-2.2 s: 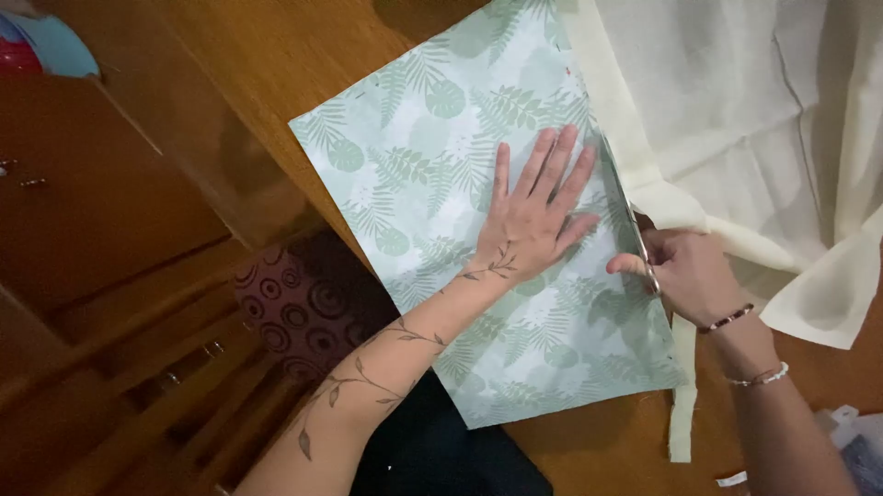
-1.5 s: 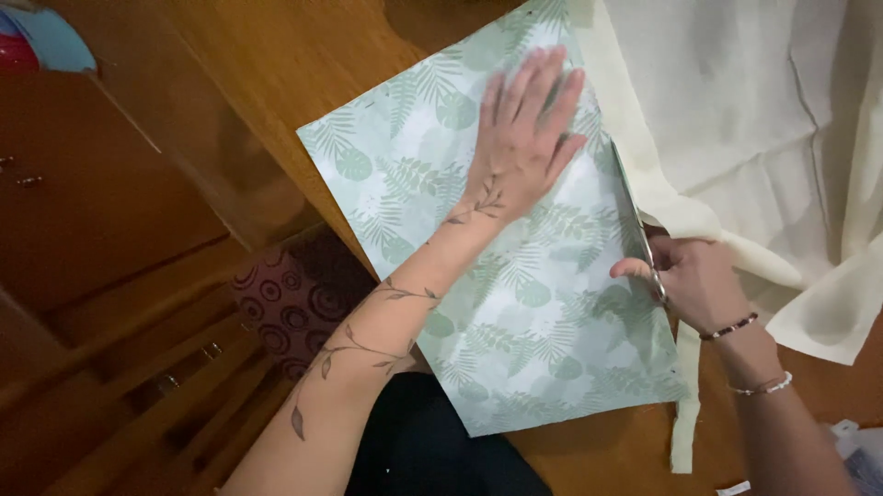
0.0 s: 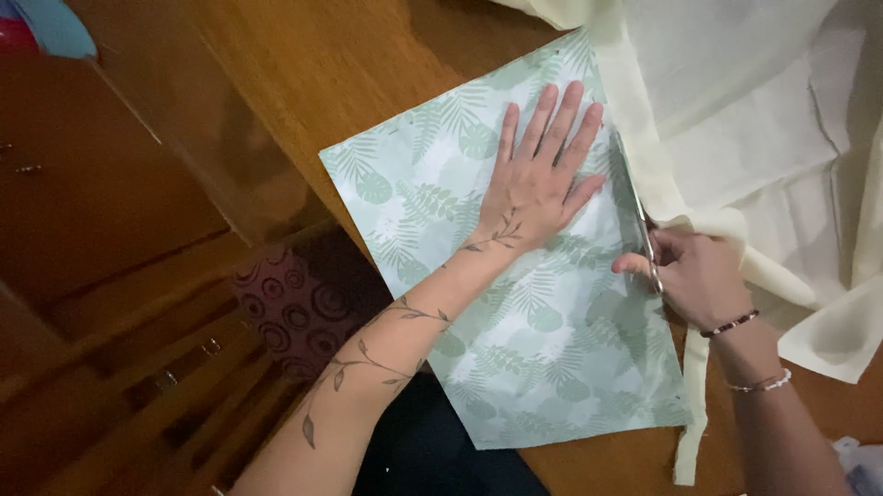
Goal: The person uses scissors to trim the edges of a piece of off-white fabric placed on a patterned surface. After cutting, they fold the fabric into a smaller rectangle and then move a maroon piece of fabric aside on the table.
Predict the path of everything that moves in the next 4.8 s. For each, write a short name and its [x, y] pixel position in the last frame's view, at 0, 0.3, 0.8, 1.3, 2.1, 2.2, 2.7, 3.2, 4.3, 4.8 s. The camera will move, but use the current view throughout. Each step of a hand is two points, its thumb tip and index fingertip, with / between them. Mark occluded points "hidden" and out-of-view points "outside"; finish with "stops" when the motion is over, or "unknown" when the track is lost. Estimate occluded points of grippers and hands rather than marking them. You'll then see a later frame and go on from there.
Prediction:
metal scissors: [644, 231] [643, 230] [637, 207] [632, 196] [623, 167] [622, 166] [618, 149] [614, 132] [613, 111] [702, 201]
left hand: [608, 174]/[598, 108] [608, 173]/[599, 107] [609, 174]/[598, 106] [606, 172]/[587, 100] [605, 172]/[585, 96] [606, 170]/[583, 95] [608, 163]/[574, 78] [609, 160]/[570, 68] [603, 141]/[570, 63] [602, 154]/[569, 66]
right hand: [613, 261]/[673, 269] [611, 258]/[676, 271] [603, 243]/[666, 254] [596, 227]/[662, 246] [589, 199]/[637, 228] [586, 193]/[637, 226] [584, 178]/[628, 207] [579, 162]/[629, 195] [581, 133]/[627, 171] [680, 250]/[664, 272]

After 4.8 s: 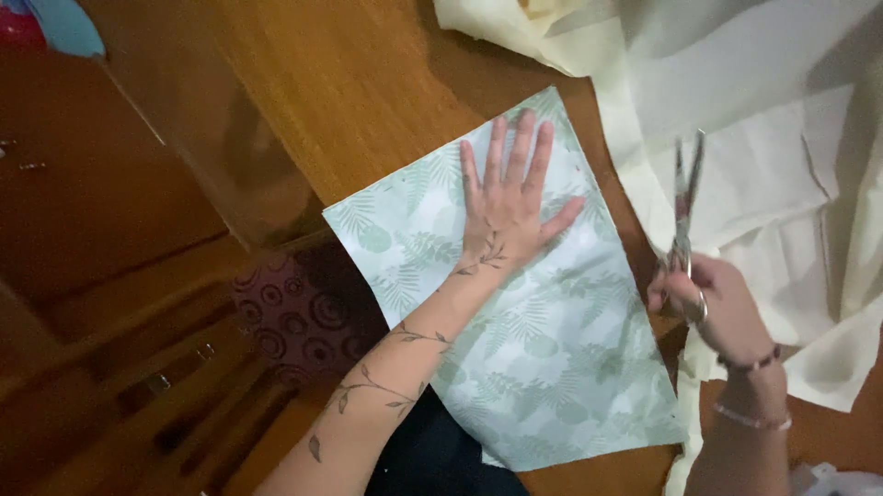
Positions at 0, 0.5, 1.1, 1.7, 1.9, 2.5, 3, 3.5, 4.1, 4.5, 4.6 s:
metal scissors: [683, 234] [643, 395] [684, 460] [723, 475] outside outside outside [677, 484] [692, 482] [684, 471] [682, 470]
green leaf-patterned fabric: [513, 292] [524, 324] stops
off-white fabric scrap strip: hidden hidden hidden outside [558, 394] outside [605, 432] [610, 452] [604, 444] stops
left hand: [585, 197]/[546, 125] [597, 150]/[634, 102] [651, 164]/[626, 187] outside [698, 452]/[644, 376] outside [698, 493]/[677, 431] [699, 479]/[688, 456] [694, 468]/[684, 452] [686, 470]/[679, 460] [684, 471]/[676, 460]
right hand: [666, 281]/[654, 302] [612, 423]/[598, 432] [642, 467]/[627, 479] [679, 469]/[650, 459] [693, 493]/[658, 485] outside outside outside outside outside outside

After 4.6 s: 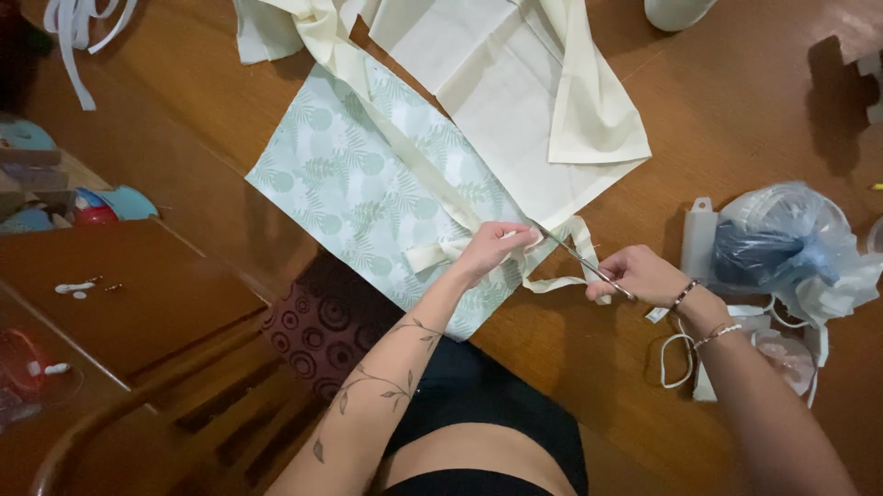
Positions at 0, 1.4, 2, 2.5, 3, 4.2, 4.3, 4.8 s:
metal scissors: [581, 260] [426, 223] [319, 176] [315, 170] [311, 180] [393, 175] stops
large off-white fabric: [486, 72] outside outside outside outside outside stops
off-white fabric scrap strip: [466, 241] [292, 158] [287, 175] [295, 192] [302, 198] [341, 187] [358, 181] [455, 224]
left hand: [541, 234]/[543, 236] [244, 80]/[241, 100] [257, 139]/[266, 139] [268, 151]/[275, 157] [276, 159]/[282, 165] [317, 123]/[332, 130] [330, 113]/[334, 125] [429, 229]/[441, 203]
right hand: [581, 300]/[613, 298] [402, 244]/[424, 261] [281, 198]/[321, 200] [284, 196]/[322, 190] [287, 207]/[318, 199] [379, 185]/[395, 169] [358, 202]/[390, 157] [470, 216]/[453, 200]

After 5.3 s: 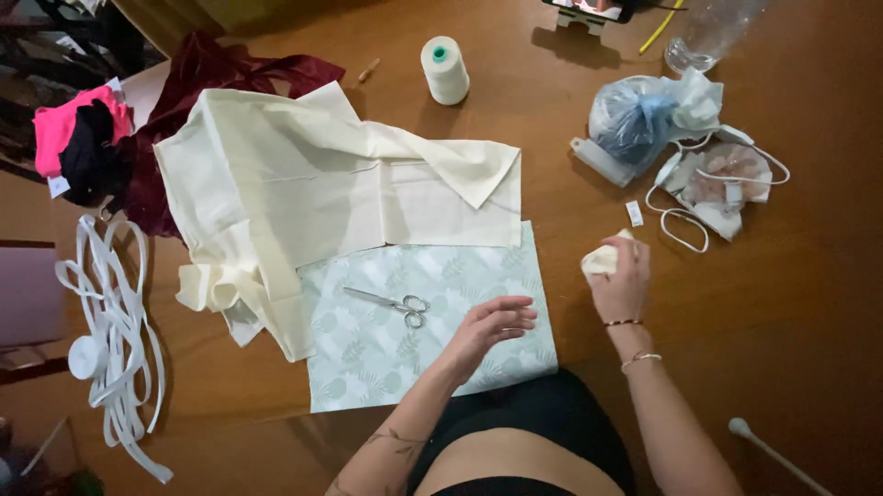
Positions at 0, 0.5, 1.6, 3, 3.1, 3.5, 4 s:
large off-white fabric: [324, 186] [324, 186] [306, 189] [172, 257] [199, 252] [269, 233] [271, 232]
off-white fabric scrap strip: [604, 258] [637, 262] stops
left hand: [515, 315]/[532, 302] [476, 322]/[479, 313] [244, 310]/[250, 310] [92, 407]/[106, 407] [127, 415]/[138, 412] [205, 379]/[214, 384] [182, 272]/[170, 263]
right hand: [601, 273]/[601, 245] [551, 245]/[555, 213] [285, 259]/[283, 250] [215, 334]/[207, 334] [246, 350]/[233, 351] [322, 338]/[325, 330] [275, 234]/[277, 229]

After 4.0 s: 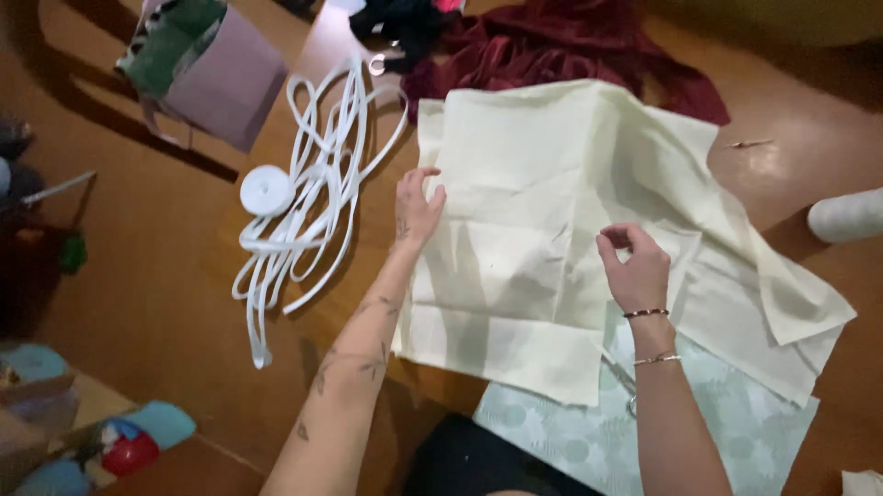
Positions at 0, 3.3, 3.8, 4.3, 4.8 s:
large off-white fabric: [593, 234] [619, 305] [602, 305] [607, 309] [596, 291]
left hand: [440, 189]/[438, 172] [363, 298]/[369, 290] [358, 322]/[377, 311] [398, 253]/[398, 245] [467, 335]/[474, 319]

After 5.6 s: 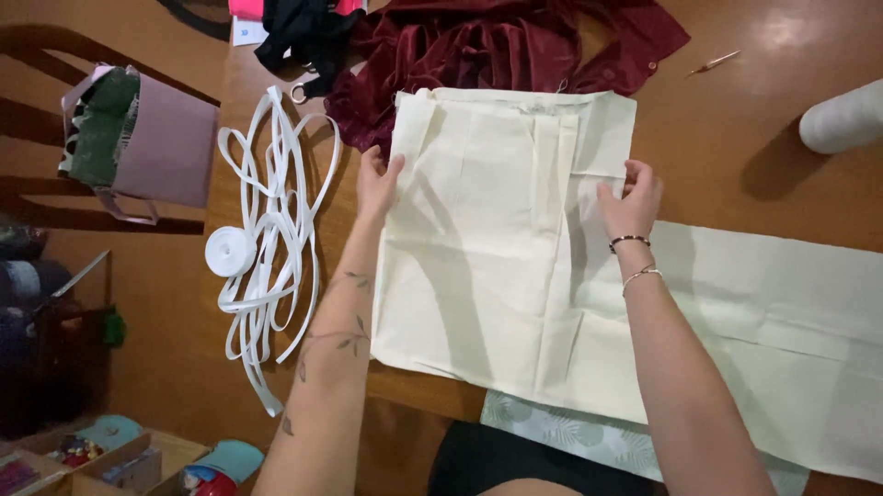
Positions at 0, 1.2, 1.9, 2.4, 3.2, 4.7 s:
large off-white fabric: [586, 276] [583, 270] [583, 275] [582, 295] stops
left hand: [405, 156]/[377, 146] [390, 216]/[406, 204] [389, 145]/[369, 118] [366, 161]/[363, 166] [413, 199]/[397, 205] [396, 163]/[398, 152]
right hand: [599, 191]/[626, 167] [558, 244]/[553, 243] [605, 179]/[607, 179] [629, 201]/[632, 199] [514, 291]/[519, 256] [606, 198]/[591, 180]

